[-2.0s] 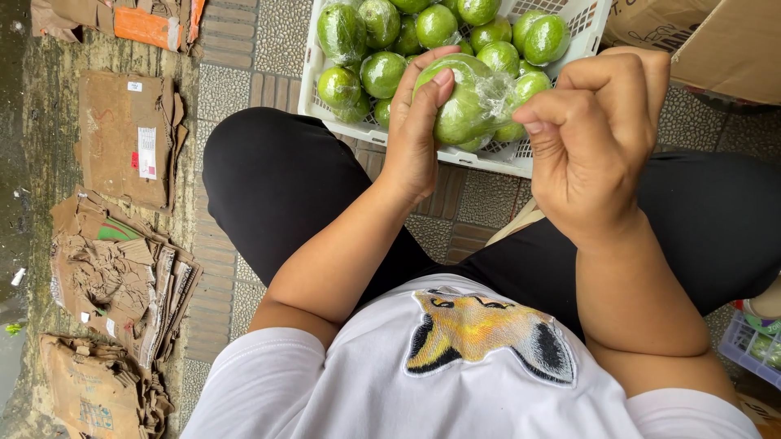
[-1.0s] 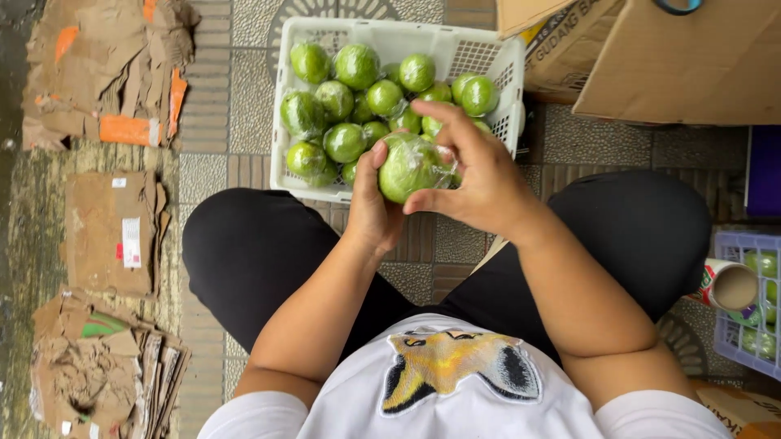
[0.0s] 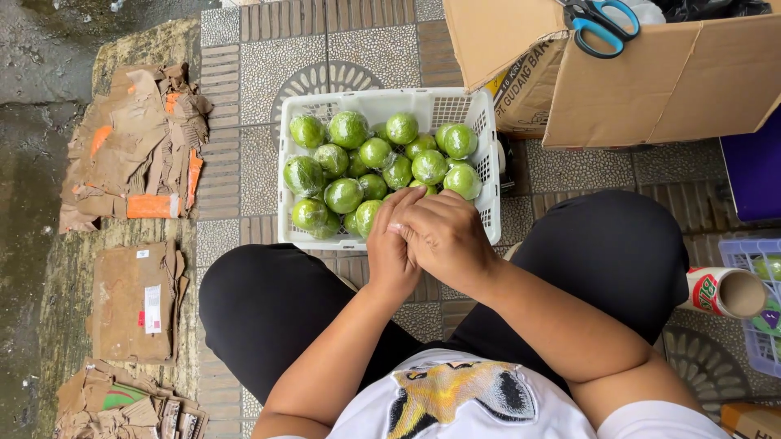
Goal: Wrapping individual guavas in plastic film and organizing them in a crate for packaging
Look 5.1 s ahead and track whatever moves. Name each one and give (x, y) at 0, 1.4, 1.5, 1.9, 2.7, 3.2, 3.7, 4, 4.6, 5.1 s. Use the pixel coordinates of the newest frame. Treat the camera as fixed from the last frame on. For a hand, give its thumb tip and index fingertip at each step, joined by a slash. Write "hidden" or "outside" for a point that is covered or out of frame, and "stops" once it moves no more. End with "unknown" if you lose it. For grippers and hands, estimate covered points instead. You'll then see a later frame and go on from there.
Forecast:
plastic-wrapped green guava: hidden (393, 215) (394, 214) (393, 216) (418, 195) (413, 201) (418, 203) (429, 189) (426, 188) (438, 187)
left hand: (421, 222)/(423, 189) (357, 187)/(372, 185) (358, 187)/(374, 187) (357, 197)/(368, 200) (382, 205)/(387, 194) (381, 203)/(374, 184) (384, 198)/(425, 189) (392, 184)/(430, 177) (396, 182)/(425, 177) (409, 174)/(443, 180)
right hand: (392, 217)/(402, 227) (404, 201)/(398, 182) (382, 229)/(393, 183) (406, 199)/(393, 185) (427, 178)/(419, 167) (414, 195)/(408, 168) (417, 216)/(416, 172) (495, 130)/(481, 136) (522, 181)/(521, 180) (512, 177)/(513, 181)

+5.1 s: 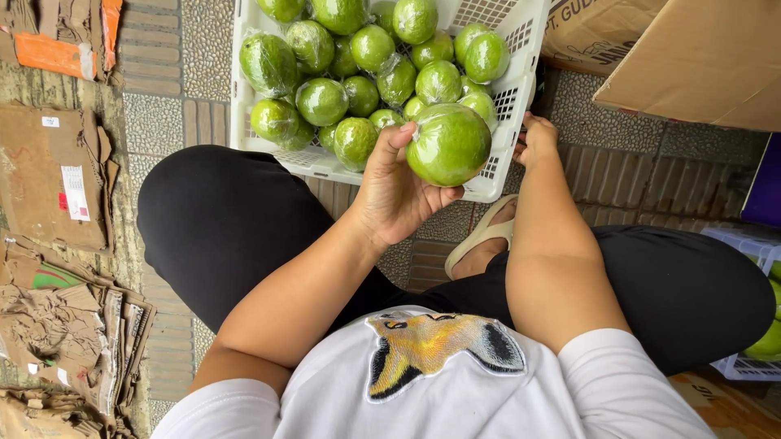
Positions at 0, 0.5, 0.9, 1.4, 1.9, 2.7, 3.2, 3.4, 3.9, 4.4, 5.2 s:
plastic-wrapped green guava: (448, 144) (446, 128) (431, 120) (429, 145) (420, 172) (441, 160) (399, 143) (383, 138) (354, 148) (451, 127) (472, 115)
left hand: (412, 118)/(457, 133) (408, 101)/(454, 117) (379, 103)/(430, 113) (368, 151)/(416, 125) (395, 192)/(406, 138) (416, 187)/(429, 117) (415, 169)/(371, 106) (391, 169)/(345, 99) (358, 188)/(318, 110) (427, 175)/(399, 110) (214, 146)/(229, 137)
right hand: (526, 108)/(525, 113) (525, 129)/(524, 132) (523, 128)/(521, 129) (549, 106)/(543, 86) (456, 201)/(469, 150) (459, 197)/(477, 174) (419, 181)/(448, 166) (404, 169)/(432, 158) (378, 192)/(425, 149) (451, 111)/(447, 94) (441, 180)/(454, 152)

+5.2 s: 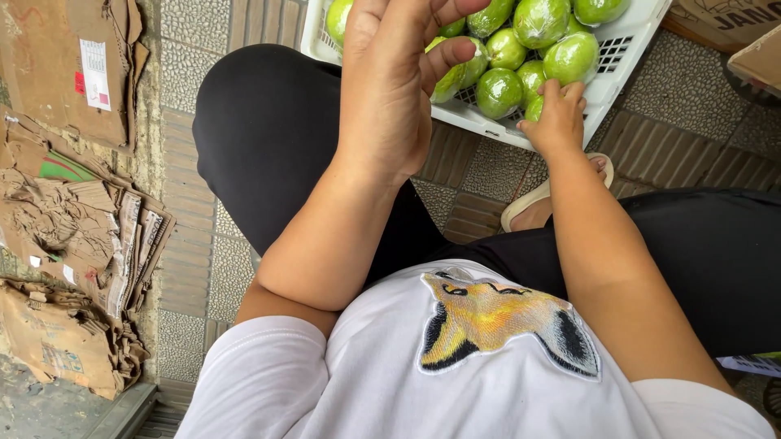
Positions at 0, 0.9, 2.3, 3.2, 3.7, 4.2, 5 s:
plastic-wrapped green guava: (537, 110) (501, 43) outside (657, 117) (665, 107) (645, 67) (635, 32)
left hand: outside (635, 173)/(643, 143) outside (672, 79)/(662, 81) (662, 92)/(668, 60) (641, 50)/(625, 24) (639, 38)/outside
right hand: (519, 123)/(542, 93) (501, 47)/(502, 22) outside outside (710, 124)/(777, 91) outside (675, 87)/(700, 81)

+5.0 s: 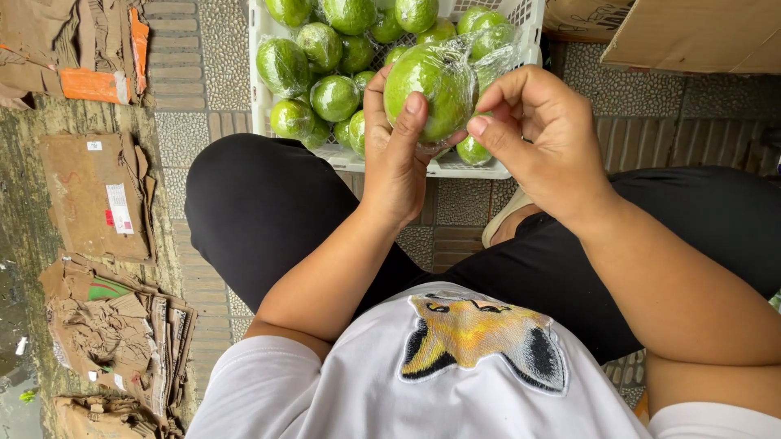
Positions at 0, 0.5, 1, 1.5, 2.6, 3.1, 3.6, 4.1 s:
plastic-wrapped green guava: (428, 93) (424, 95) (417, 90) (414, 104) (419, 118) (423, 106) (419, 106) (466, 130)
left hand: (417, 101)/(401, 73) (420, 103)/(396, 73) (405, 97)/(387, 72) (401, 128)/(384, 71) (416, 148)/(389, 75) (416, 132)/(393, 72) (406, 133)/(389, 70) (441, 144)/(450, 86)
right hand: (472, 122)/(485, 114) (487, 103)/(496, 112) (440, 146)/(470, 118) (522, 84)/(536, 89) (546, 113)/(539, 100) (589, 111)/(581, 99) (564, 117)/(589, 100) (494, 118)/(499, 131)

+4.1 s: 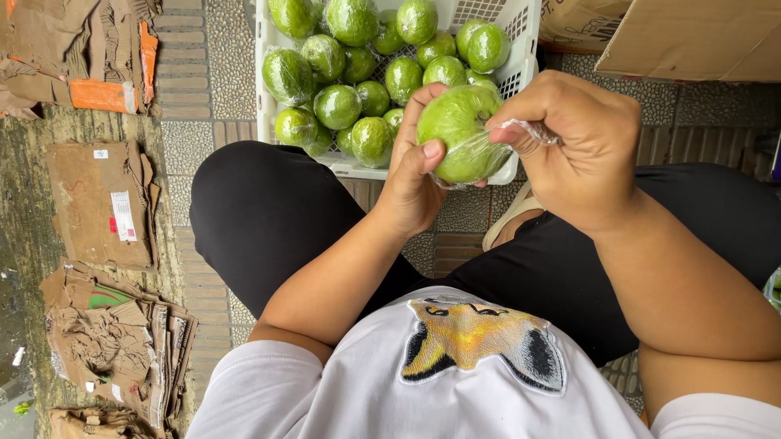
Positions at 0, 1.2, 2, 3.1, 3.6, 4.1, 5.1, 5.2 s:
plastic-wrapped green guava: (464, 134) (459, 155) (444, 150) (447, 143) (437, 152) (439, 115) (414, 142) (411, 138)
left hand: (440, 147)/(448, 94) (429, 114)/(463, 97) (396, 109)/(413, 107) (405, 119)/(412, 115) (414, 127)/(417, 115) (411, 109)/(450, 99) (375, 114)/(425, 135) (375, 109)/(425, 132)
right hand: (491, 121)/(495, 133) (439, 190)/(445, 121) (427, 199)/(441, 133) (482, 147)/(465, 98) (433, 196)/(469, 112) (553, 55)/(556, 50) (496, 117)/(497, 121) (498, 117)/(496, 120)

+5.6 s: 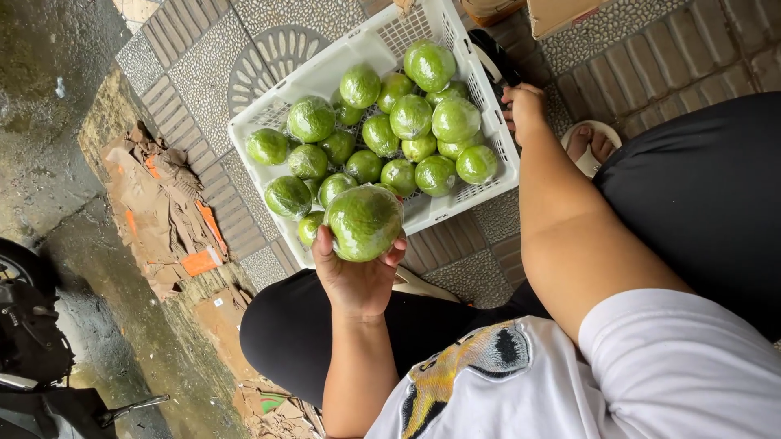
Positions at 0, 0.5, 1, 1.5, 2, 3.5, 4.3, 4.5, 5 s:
plastic-wrapped green guava: (364, 222) (359, 222) (374, 216) (351, 205) (324, 222) (306, 277) (285, 309) (318, 315) (345, 282)
left hand: (312, 221)/(372, 207) (311, 225)/(370, 208) (335, 219)/(387, 200) (324, 216)/(356, 180) (296, 247)/(318, 190) (308, 300)/(282, 240) (312, 331)/(257, 286) (376, 342)/(287, 299) (296, 264)/(341, 229)
right hand: (506, 88)/(504, 96) (517, 96)/(512, 102) (528, 101)/(533, 98) (515, 47)/(506, 41) (360, 154)/(324, 149) (347, 272)/(347, 258) (342, 303)/(349, 259) (344, 321)/(351, 215) (369, 327)/(315, 268)

